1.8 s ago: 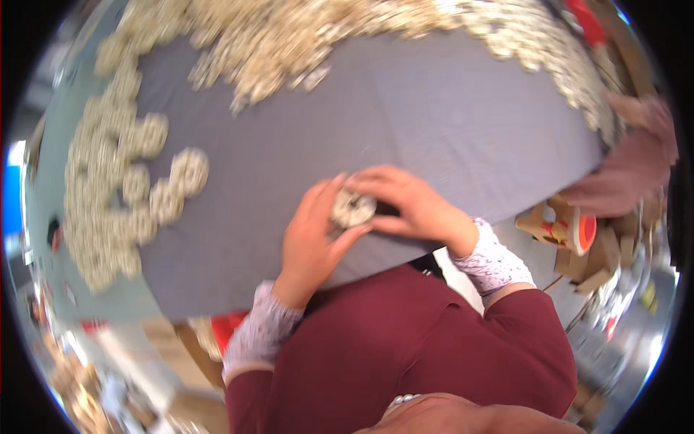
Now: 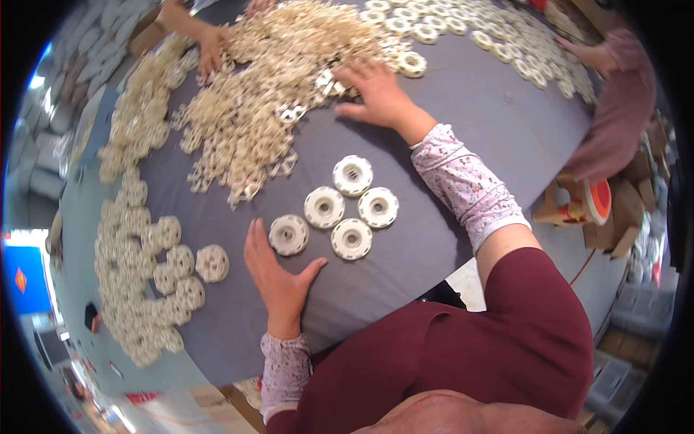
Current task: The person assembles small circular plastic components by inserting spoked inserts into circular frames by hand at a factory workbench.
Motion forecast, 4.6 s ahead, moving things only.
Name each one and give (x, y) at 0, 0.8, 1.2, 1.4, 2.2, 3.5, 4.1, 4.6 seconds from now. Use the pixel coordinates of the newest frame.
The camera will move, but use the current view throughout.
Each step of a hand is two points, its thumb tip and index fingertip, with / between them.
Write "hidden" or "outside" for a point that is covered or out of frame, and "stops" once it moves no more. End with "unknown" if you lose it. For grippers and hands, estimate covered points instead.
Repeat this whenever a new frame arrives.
cream circular frame: hidden (477, 38) (477, 38) (477, 40) (409, 178) stops
cream circular frame: hidden (497, 50) (497, 50) (498, 54) (432, 160) (435, 152) stops
cream circular frame: (411, 64) (411, 64) (411, 64) (411, 64) (411, 64) (415, 80) (407, 97) (407, 97)
cream spoked insert: hidden hidden hidden hidden hidden (413, 94) (446, 120) (476, 158)
left hand: (318, 263)/(257, 227) (296, 257)/(255, 232) (296, 256)/(258, 233) (293, 258)/(257, 236) (295, 249)/(261, 226) (304, 249)/(266, 225) (300, 253)/(264, 228) (367, 255)/(335, 224)
right hand: (335, 118)/(329, 86) (411, 109)/(414, 98) (461, 48)/(466, 42) (468, 33)/(475, 31) (413, 172)/(412, 159) (404, 63)/(405, 45) (455, 122)/(459, 108) (485, 178)/(479, 150)

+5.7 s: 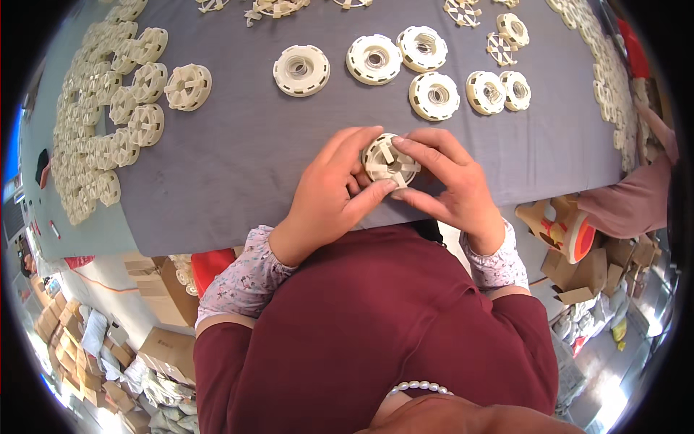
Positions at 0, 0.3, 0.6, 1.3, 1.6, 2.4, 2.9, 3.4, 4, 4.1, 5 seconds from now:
cream circular frame: (389, 161) (387, 163) (384, 162) (180, 129) stops
cream circular frame: (301, 71) (301, 71) (301, 71) (304, 78) (353, 160) (354, 167) (351, 170) (206, 90) stops
cream circular frame: (374, 60) (374, 60) (374, 60) (374, 60) (374, 60) (374, 60) (374, 60) (376, 61) (368, 163) stops
cream spoked insert: (393, 163) (389, 163) (384, 161) (179, 129) stops
cream spoked insert: (501, 48) (501, 48) (501, 48) (499, 52) (436, 157) (367, 169) (351, 169) (205, 89) stops
cream spoked insert: (463, 12) (463, 12) (463, 12) (463, 12) (463, 12) (463, 12) (463, 12) outside (419, 165) (420, 165) (369, 164)
left hand: (390, 189)/(378, 133) (382, 179)/(384, 135) (387, 189)/(384, 129) (314, 97)/(292, 42) (360, 188)/(352, 128) (353, 192)/(336, 142) (353, 202)/(344, 138) (387, 92)/(368, 27) (367, 188)/(369, 145) (365, 186)/(372, 153) (356, 179)/(357, 136)
right hand: (408, 194)/(403, 143) (396, 192)/(395, 141) (409, 180)/(405, 123) (510, 51)/(519, 37) (431, 184)/(417, 166) (387, 194)/(365, 146) (375, 207)/(355, 139) (485, 10)/(486, 3) (427, 188)/(429, 137) (426, 194)/(425, 142) (378, 196)/(382, 141)

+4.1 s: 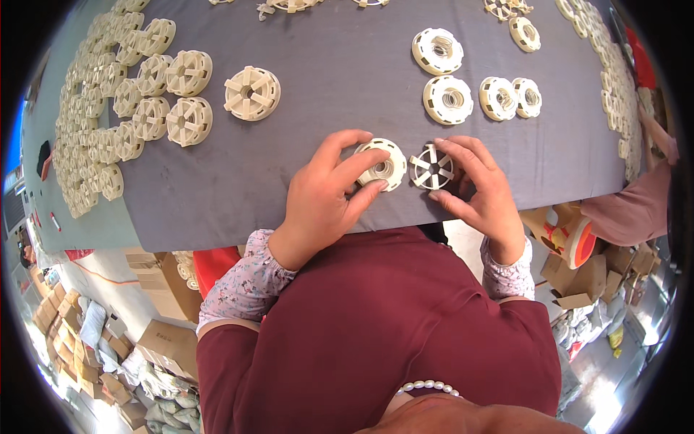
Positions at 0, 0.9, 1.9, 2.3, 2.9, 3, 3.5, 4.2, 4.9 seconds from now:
cream circular frame: (381, 165) (376, 163) (250, 88) stops
cream circular frame: (448, 100) (448, 100) (451, 103) (396, 149) (387, 156) (387, 154) (384, 169) (293, 81) (293, 81)
cream circular frame: (437, 51) (437, 51) (437, 51) (437, 51) (437, 51) (437, 51) (437, 51) (433, 57) (368, 148)
cream spoked insert: (432, 168) (375, 163) (249, 87) stops
cream spoked insert: hidden hidden (508, 3) (455, 158) (443, 158) (418, 164) (385, 169) (293, 80) (293, 80)
cream spoked insert: hidden hidden hidden hidden hidden hidden hidden outside (423, 110)
left hand: (376, 187)/(384, 154) (368, 180)/(370, 136) (443, 136)/(450, 83) (392, 179)/(396, 121) (376, 181)/(372, 135) (375, 179)/(367, 132) (387, 190)/(388, 126) (434, 92)/(434, 46) (374, 172)/(374, 134)
right hand: (436, 197)/(437, 146) (388, 198)/(395, 142) (489, 18)/outside (447, 164)/(464, 135) (448, 183)/(444, 136) (425, 190)/(419, 142) (385, 212)/(384, 146) (487, 10)/outside (438, 139)/(437, 86)

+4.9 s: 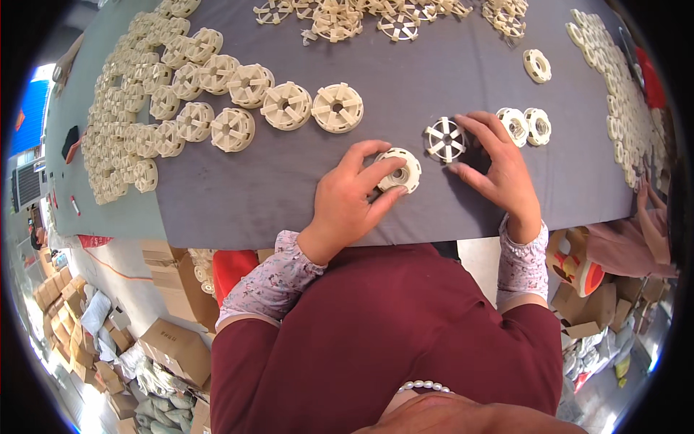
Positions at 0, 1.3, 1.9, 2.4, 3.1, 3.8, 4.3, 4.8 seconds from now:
cream circular frame: (397, 171) (390, 178) (306, 53) stops
cream circular frame: (512, 127) (512, 127) (512, 127) (509, 133) (512, 138) (414, 181) stops
cream spoked insert: (446, 140) (390, 178) (306, 52) stops
cream spoked insert: hidden hidden hidden hidden hidden (447, 86) (433, 137) (448, 135)
cream spoked insert: hidden hidden hidden hidden hidden (444, 64) (433, 111) (438, 109)
left hand: (400, 194)/(402, 160) (382, 182)/(388, 148) (382, 149)/(378, 102) (493, 159)/(505, 122) (502, 159)/(526, 128) (415, 207)/(429, 161) (404, 192)/(408, 164) (407, 198)/(412, 162)
right hand: (458, 167)/(459, 119) (381, 221)/(397, 154) (496, 54)/(506, 45) (567, 101)/(564, 87) (537, 59)/(527, 52) (441, 92)/(447, 76) (442, 143)/(443, 127) (450, 151)/(448, 115)

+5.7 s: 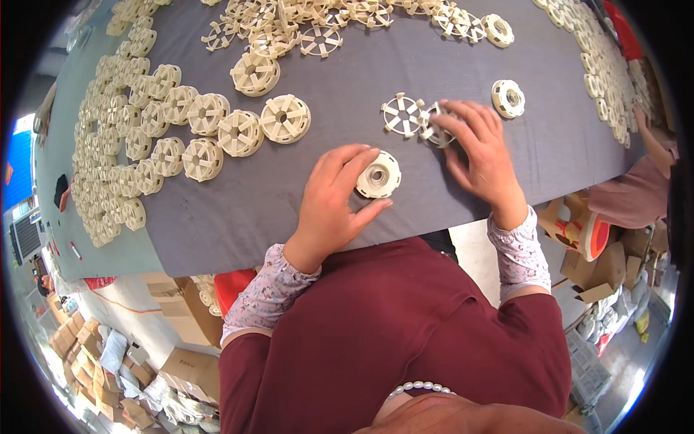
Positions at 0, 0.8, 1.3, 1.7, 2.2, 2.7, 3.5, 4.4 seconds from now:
cream circular frame: (376, 174) (375, 179) (375, 185) (253, 134) stops
cream circular frame: (507, 99) (507, 99) (507, 99) (507, 99) (481, 119) (460, 136) (419, 161) (423, 158)
cream spoked insert: (438, 125) (385, 186) (375, 184) (252, 134) stops
cream spoked insert: (402, 114) (402, 114) (402, 114) (412, 139) (476, 77) (500, 121) stops
metal coil spring: (512, 98) (512, 98) (512, 98) (512, 98) (484, 117) (468, 126) (428, 148) (436, 42)
metal coil spring: hidden hidden hidden hidden hidden hidden (446, 145) (451, 36)
left hand: (385, 202)/(377, 152) (366, 198)/(357, 161) (372, 201)/(371, 153) (303, 173)/(284, 142) (355, 152)/(351, 125) (457, 163)/(468, 111) (431, 180)/(428, 123) (430, 59)/(423, 30)
right hand: (453, 145)/(445, 115) (413, 204)/(391, 162) (394, 205)/(379, 161) (440, 161)/(435, 135) (492, 94)/(487, 86) (509, 114)/(518, 99) (440, 164)/(444, 131) (454, 48)/(450, 44)

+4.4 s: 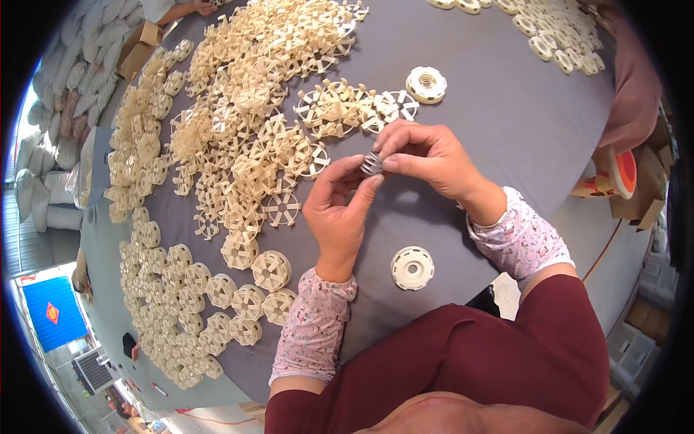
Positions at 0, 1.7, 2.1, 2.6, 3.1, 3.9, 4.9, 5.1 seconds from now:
metal coil spring: (370, 165) (395, 221) (398, 223) (404, 213) (408, 234) (418, 236) (373, 217) (378, 216)
metal coil spring: (375, 162) hidden (490, 69) (477, 78) stops
left hand: (375, 179)/(355, 155) (386, 218)/(397, 214) (393, 221)/(404, 217) (398, 213)/(405, 206) (399, 233)/(409, 224) (408, 246)/(422, 232) (361, 225)/(369, 202) (351, 225)/(362, 203)
right hand: (387, 162)/(383, 159) (415, 112)/(411, 94) (488, 66)/(492, 56) (471, 97)/(481, 99) (469, 101)/(479, 104) (311, 133)/(299, 112) (387, 237)/(379, 220) (398, 232)/(388, 208)

